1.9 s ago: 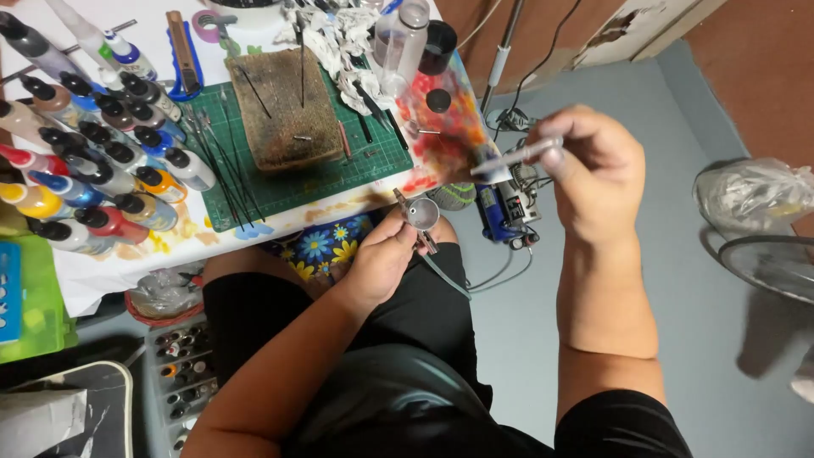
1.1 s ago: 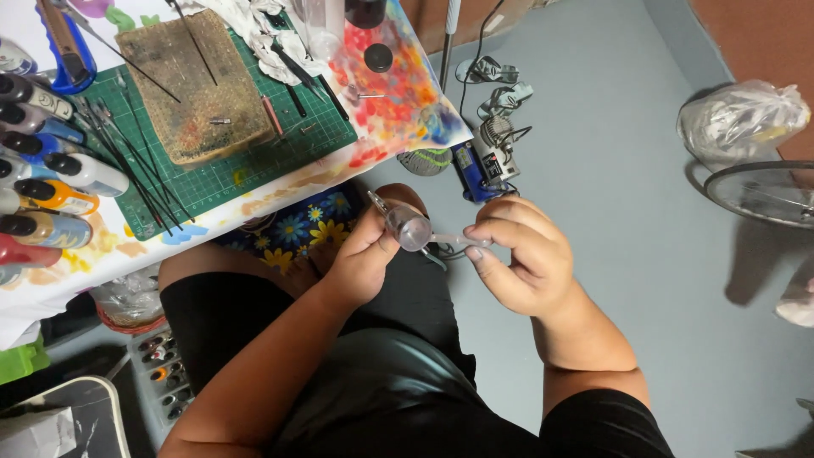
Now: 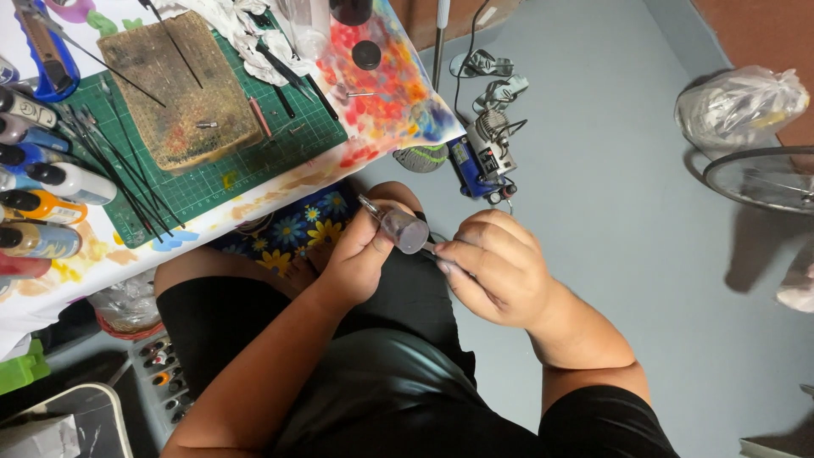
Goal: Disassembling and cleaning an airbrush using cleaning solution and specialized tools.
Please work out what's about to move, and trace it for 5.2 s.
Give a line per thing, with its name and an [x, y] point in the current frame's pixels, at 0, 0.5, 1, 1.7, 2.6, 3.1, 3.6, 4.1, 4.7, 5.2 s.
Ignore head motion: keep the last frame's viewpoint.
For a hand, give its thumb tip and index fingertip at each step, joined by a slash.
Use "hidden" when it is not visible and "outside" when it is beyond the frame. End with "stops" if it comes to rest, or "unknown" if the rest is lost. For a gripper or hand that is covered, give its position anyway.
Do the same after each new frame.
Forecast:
silver airbrush with paint cup: [401, 228] [399, 236] [402, 244] [408, 250] stops
clear plastic pipette: [443, 256] [449, 266] [446, 277] [442, 284] stops
left hand: [393, 220]/[415, 218] [397, 230]/[412, 232] [404, 234]/[416, 237] [407, 235]/[419, 245] stops
right hand: [447, 259]/[437, 251] [437, 263]/[432, 253] [442, 282]/[439, 272] [438, 288]/[434, 278] stops

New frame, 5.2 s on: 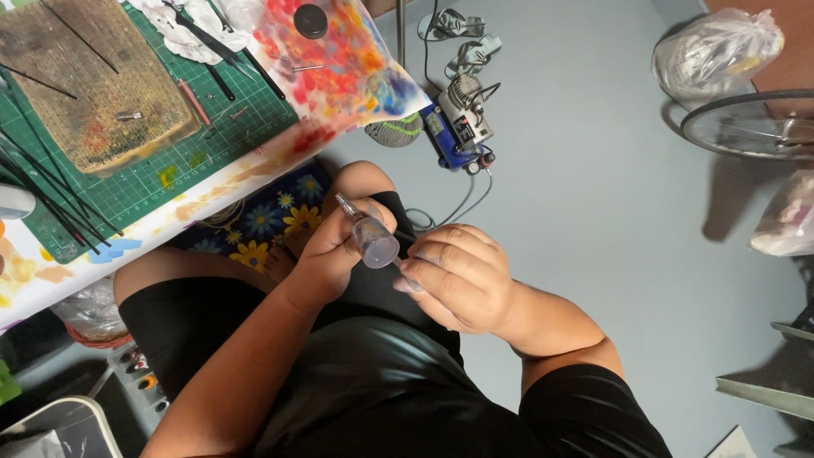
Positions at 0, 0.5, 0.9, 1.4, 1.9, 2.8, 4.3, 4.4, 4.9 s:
silver airbrush with paint cup: [373, 240] [371, 241] [375, 243] [374, 245] [373, 243] [375, 245] [369, 211] stops
clear plastic pipette: [407, 275] [409, 277] [409, 280] [407, 279] [406, 278] [407, 282] [399, 243] stops
left hand: [374, 227]/[385, 233] [377, 231]/[387, 234] [382, 234]/[390, 232] [379, 233]/[388, 230] [381, 232]/[389, 230] [374, 232]/[388, 232] [365, 209]/[380, 215] stops
right hand: [406, 278]/[401, 269] [411, 287]/[404, 275] [409, 288]/[403, 275] [407, 282]/[402, 272] [406, 282]/[400, 273] [407, 286]/[402, 276] [390, 240]/[389, 233] stops

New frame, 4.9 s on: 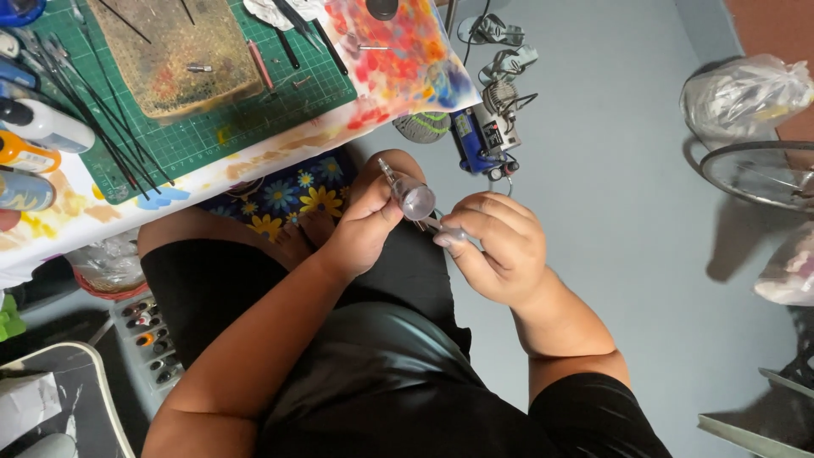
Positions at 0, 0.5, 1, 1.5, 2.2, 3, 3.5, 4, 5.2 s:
silver airbrush with paint cup: [412, 197] [405, 195] [398, 195] [396, 192] [349, 164] [309, 171] [326, 196] [345, 227] [281, 199]
clear plastic pipette: [452, 233] [443, 235] [432, 238] [428, 237] [416, 80] [279, 36] stops
left hand: [410, 195]/[423, 199] [400, 196]/[413, 200] [394, 199]/[408, 200] [393, 196]/[409, 201] [342, 179]/[360, 169] [303, 185]/[322, 181] [322, 204]/[344, 211] [349, 223]/[367, 225] [298, 212]/[309, 203]
right hand: [444, 228]/[443, 222] [442, 234]/[439, 227] [432, 243]/[430, 236] [431, 244]/[424, 237] [425, 89]/[431, 77] [375, 280]/[372, 260] [390, 286]/[382, 268] [400, 254]/[401, 241] [312, 23]/[315, 18]

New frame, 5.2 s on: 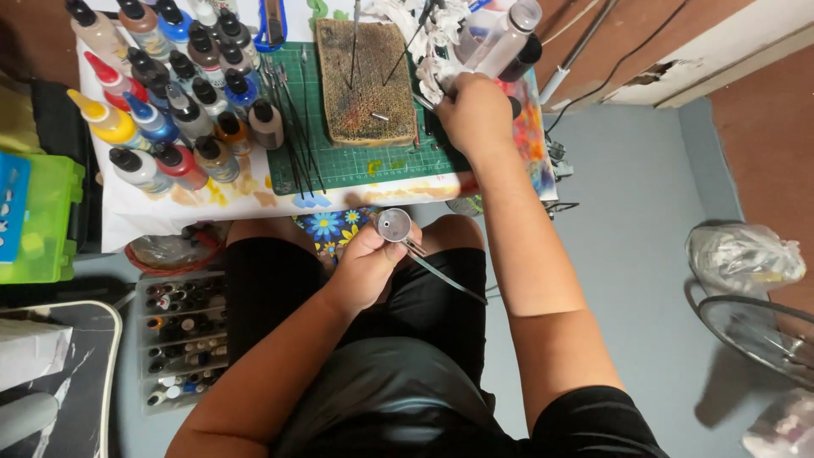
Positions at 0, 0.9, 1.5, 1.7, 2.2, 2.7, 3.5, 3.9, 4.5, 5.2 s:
silver airbrush with paint cup: [396, 228] [399, 232] [421, 280] [424, 283] [426, 284] [430, 280] [436, 279] stops
black tweezers: hidden [474, 84] [515, 250] [514, 260] [515, 274] [502, 288] [496, 291] [493, 295] stops
left hand: [406, 243]/[416, 238] [410, 246]/[421, 244] [437, 283]/[437, 283] [437, 280]/[438, 283] [441, 280]/[440, 280] [445, 277]/[441, 266] [447, 277]/[444, 264] [445, 278]/[442, 268] [443, 273]/[444, 258] [446, 275]/[449, 261]
right hand: [449, 105]/[449, 102] [479, 102]/[477, 86] [517, 258]/[518, 241] [521, 266]/[517, 253] [518, 279]/[514, 271] [491, 288]/[494, 282] [483, 290]/[484, 280] [479, 291]/[478, 282] stops

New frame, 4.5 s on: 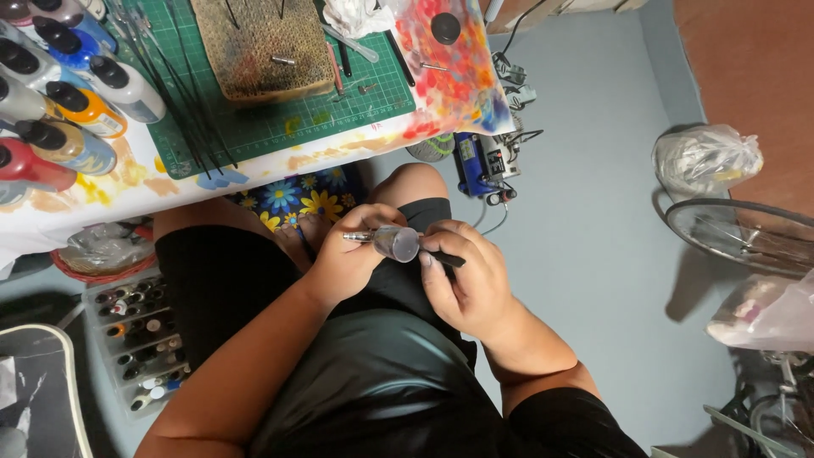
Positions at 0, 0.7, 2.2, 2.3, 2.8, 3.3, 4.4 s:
silver airbrush with paint cup: [394, 242] [396, 243] [394, 247] [393, 246] [393, 247] [391, 262] [393, 255]
black tweezers: [443, 256] [445, 259] [450, 262] [448, 265] [445, 265] [501, 239] [454, 270]
left hand: [399, 236]/[396, 219] [402, 237]/[403, 222] [409, 243]/[405, 230] [409, 242]/[405, 228] [408, 243]/[405, 227] [408, 252]/[404, 243] [408, 251]/[402, 241]
right hand: [430, 252]/[425, 242] [432, 255]/[427, 248] [437, 259]/[429, 250] [436, 261]/[428, 251] [434, 260]/[427, 253] [502, 238]/[502, 233] [443, 268]/[441, 259]

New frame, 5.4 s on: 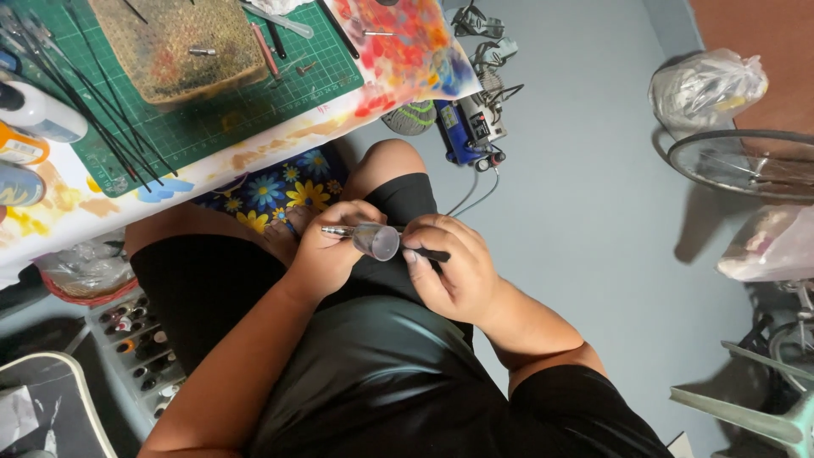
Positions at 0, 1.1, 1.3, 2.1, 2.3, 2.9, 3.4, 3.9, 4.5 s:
silver airbrush with paint cup: [374, 239] [378, 234] [378, 235] [375, 233] [378, 235] [373, 236] [372, 236] [352, 212] [332, 200]
black tweezers: [426, 252] [428, 247] [432, 245] [432, 241] [427, 245] [431, 243] [426, 255] [440, 226] [333, 11]
left hand: [385, 232]/[380, 221] [386, 226]/[385, 217] [385, 227]/[385, 218] [380, 227]/[382, 218] [383, 229]/[384, 218] [384, 229]/[383, 221] [388, 230]/[385, 220] [370, 208]/[365, 206] [347, 217]/[346, 197]
right hand: [413, 249]/[405, 242] [415, 245]/[408, 238] [417, 244]/[410, 237] [416, 238]/[412, 235] [411, 244]/[406, 238] [416, 241]/[412, 236] [413, 251]/[406, 244] [435, 226]/[428, 219] [339, 29]/[341, 11]

